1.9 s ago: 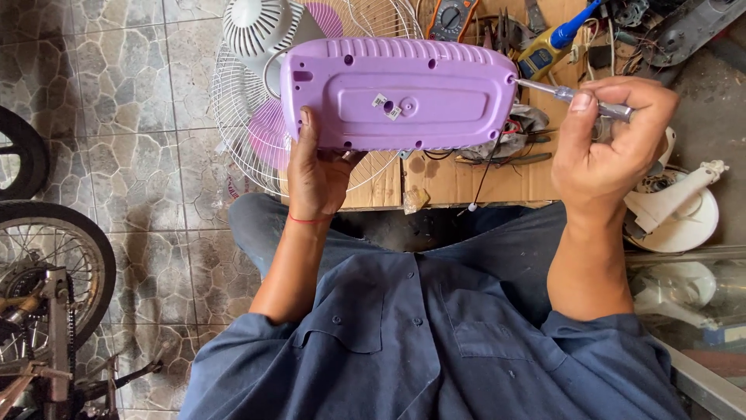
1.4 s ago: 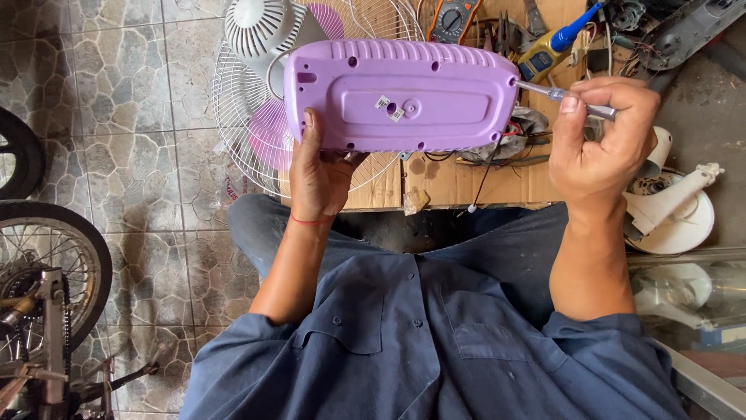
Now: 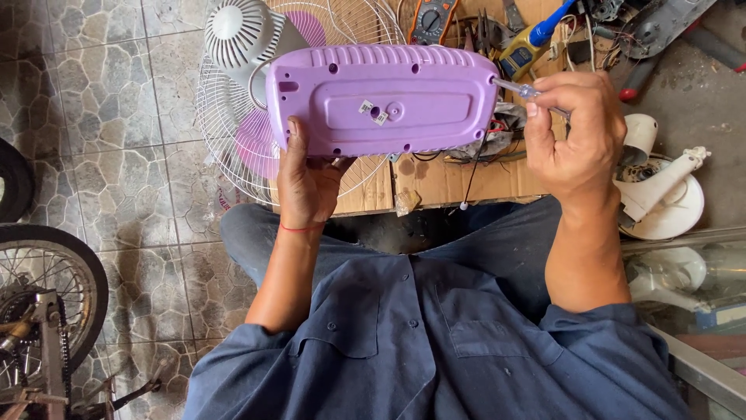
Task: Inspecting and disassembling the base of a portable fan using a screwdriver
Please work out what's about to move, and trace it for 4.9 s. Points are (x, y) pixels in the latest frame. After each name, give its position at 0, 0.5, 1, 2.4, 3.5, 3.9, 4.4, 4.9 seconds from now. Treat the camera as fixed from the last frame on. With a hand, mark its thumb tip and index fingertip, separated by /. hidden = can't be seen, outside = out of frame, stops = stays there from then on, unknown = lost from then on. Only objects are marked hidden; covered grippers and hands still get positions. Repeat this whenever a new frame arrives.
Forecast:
clear-handled screwdriver: (534, 96) (524, 92) (528, 94) (539, 88) (530, 93) (532, 87) (538, 83) (544, 74)
right hand: (536, 101)/(543, 100) (560, 113)/(542, 121) (570, 107)/(544, 106) (542, 82)/(572, 93) (533, 97)/(537, 92) (604, 61)/(584, 66) (591, 94)/(573, 79) (609, 74)/(590, 57)

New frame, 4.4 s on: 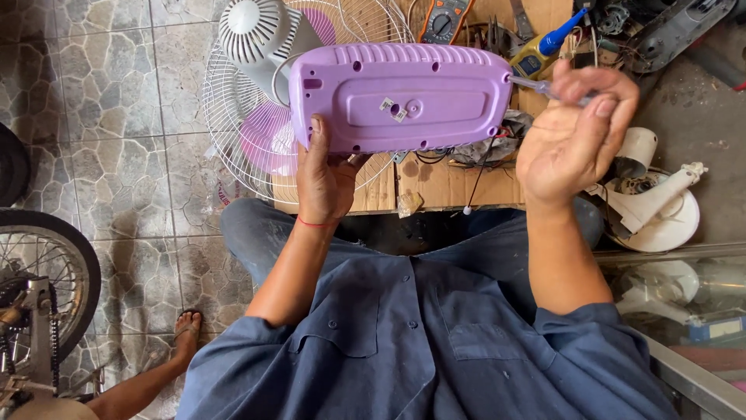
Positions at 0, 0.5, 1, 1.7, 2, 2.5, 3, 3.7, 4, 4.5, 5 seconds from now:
clear-handled screwdriver: (552, 90) (558, 81) (550, 93) (553, 92) (552, 94) (554, 88) (556, 89) (551, 131) (543, 138) (531, 143) (520, 144)
right hand: (605, 103)/(587, 87) (624, 84)/(606, 67) (582, 79)/(561, 70) (563, 87)/(582, 72) (536, 106)/(552, 88) (569, 89)/(569, 74) (550, 100)/(564, 75) (574, 128)/(576, 121) (564, 137)/(566, 131) (527, 148)/(552, 135) (563, 162)/(541, 175)

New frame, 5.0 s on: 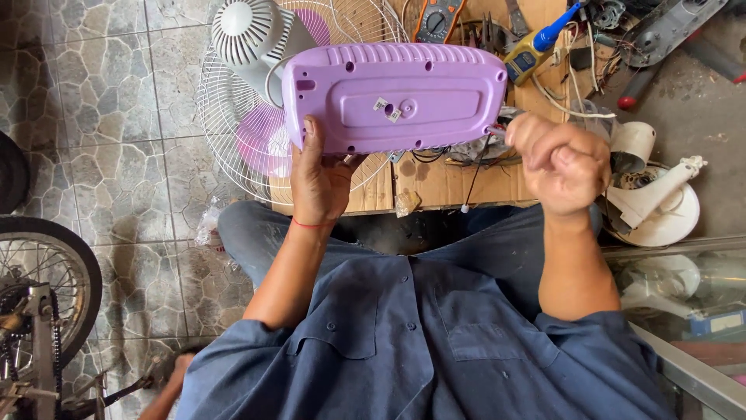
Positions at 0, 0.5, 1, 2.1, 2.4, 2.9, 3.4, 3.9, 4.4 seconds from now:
left hand: (306, 117)/(320, 104) (311, 123)/(314, 98) (311, 122)/(318, 100) (306, 118)/(318, 105) (309, 118)/(318, 104) (316, 122)/(319, 100) (321, 125)/(322, 100) (310, 117)/(328, 106) (308, 113)/(332, 103)
right hand: (559, 157)/(537, 171) (534, 132)/(555, 141) (515, 149)/(531, 130) (530, 164)/(524, 158) (541, 145)/(522, 134) (540, 146)/(526, 137) (527, 139)/(533, 141) (552, 138)/(538, 132) (553, 153)/(536, 142)

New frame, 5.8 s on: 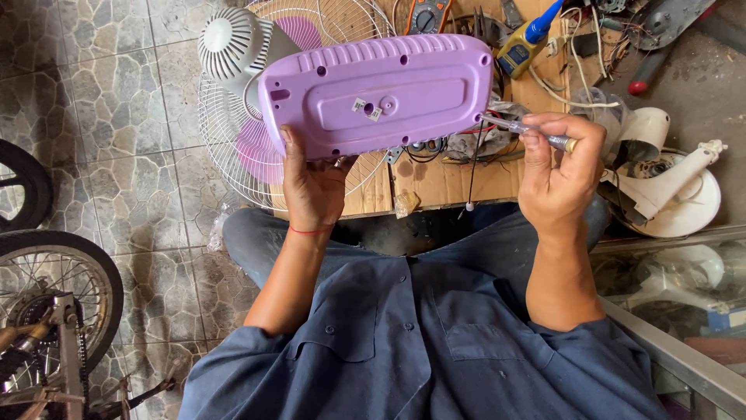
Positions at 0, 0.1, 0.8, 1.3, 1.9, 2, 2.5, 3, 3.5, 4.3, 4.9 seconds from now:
clear-handled screwdriver: (527, 131) (526, 131) (511, 130) (514, 132) (506, 132) (503, 131) (509, 128) stops
left hand: (280, 130)/(313, 117) (280, 130)/(311, 117) (279, 127)/(310, 115) (293, 136)/(305, 107) stops
right hand: (533, 126)/(546, 128) (534, 129)/(545, 131) (561, 148)/(537, 158) (524, 141)/(529, 131) (513, 130)/(513, 126) (519, 139)/(507, 137) (515, 132)/(524, 123) (524, 125)/(534, 112) (523, 138)/(517, 125) (519, 139)/(516, 127) (528, 136)/(520, 122)

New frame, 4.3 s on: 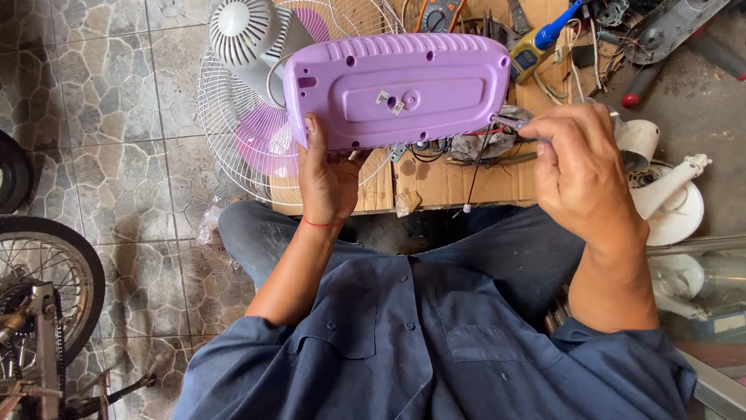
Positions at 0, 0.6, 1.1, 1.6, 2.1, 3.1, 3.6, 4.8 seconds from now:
purple plastic fan base: (396, 93) (397, 93) (397, 93) (397, 93) (416, 104) (408, 120) (417, 115) (401, 99)
clear-handled screwdriver: (526, 129) (529, 127) (527, 125) (553, 122) (534, 133) (510, 147) (510, 143) (496, 153)
left hand: (311, 124)/(318, 98) (312, 125)/(320, 96) (312, 125)/(320, 101) (313, 124)/(320, 100) (343, 135)/(341, 110) (338, 154)/(289, 125) (352, 175)/(338, 166) (364, 150)/(340, 153)
right hand: (537, 139)/(534, 127) (547, 136)/(539, 122) (544, 128)/(533, 113) (569, 124)/(580, 102) (454, 162)/(507, 38) (495, 112)/(513, 97) (503, 100)/(519, 87) (500, 91)/(507, 88)

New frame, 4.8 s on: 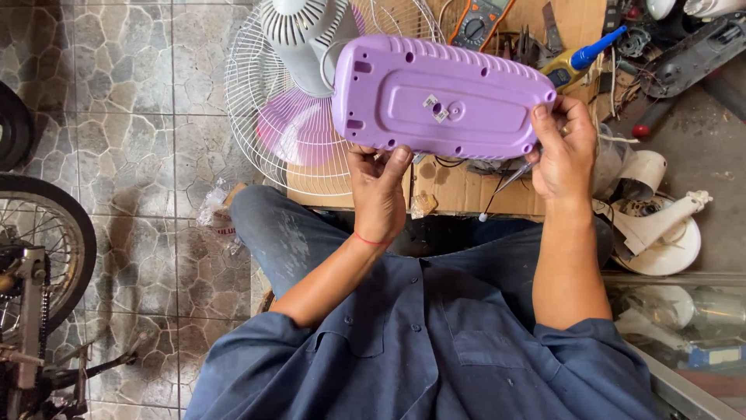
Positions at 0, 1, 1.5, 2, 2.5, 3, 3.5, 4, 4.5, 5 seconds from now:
purple plastic fan base: (443, 100) (441, 117) (444, 114) (445, 109) stops
clear-handled screwdriver: (527, 166) (471, 105) (455, 96) (464, 90) (448, 161) (422, 166) (409, 167) (410, 171) (415, 166) (470, 155)
left hand: (402, 146)/(375, 146) (397, 156)/(369, 135) (398, 155)/(372, 133) (379, 148)/(375, 146) (372, 140)/(373, 145) (375, 141)/(376, 150) (376, 141)/(375, 152) (379, 140)/(377, 151) (379, 141)/(378, 152) (375, 149)/(376, 154)
right hand: (540, 105)/(546, 103) (483, 114)/(504, 105) (455, 110)/(472, 96) (473, 97)/(477, 80) (452, 170)/(460, 159) (431, 182)/(425, 182) (416, 184)/(410, 161) (405, 209)/(381, 188) (429, 184)/(419, 160) (472, 161)/(490, 148)

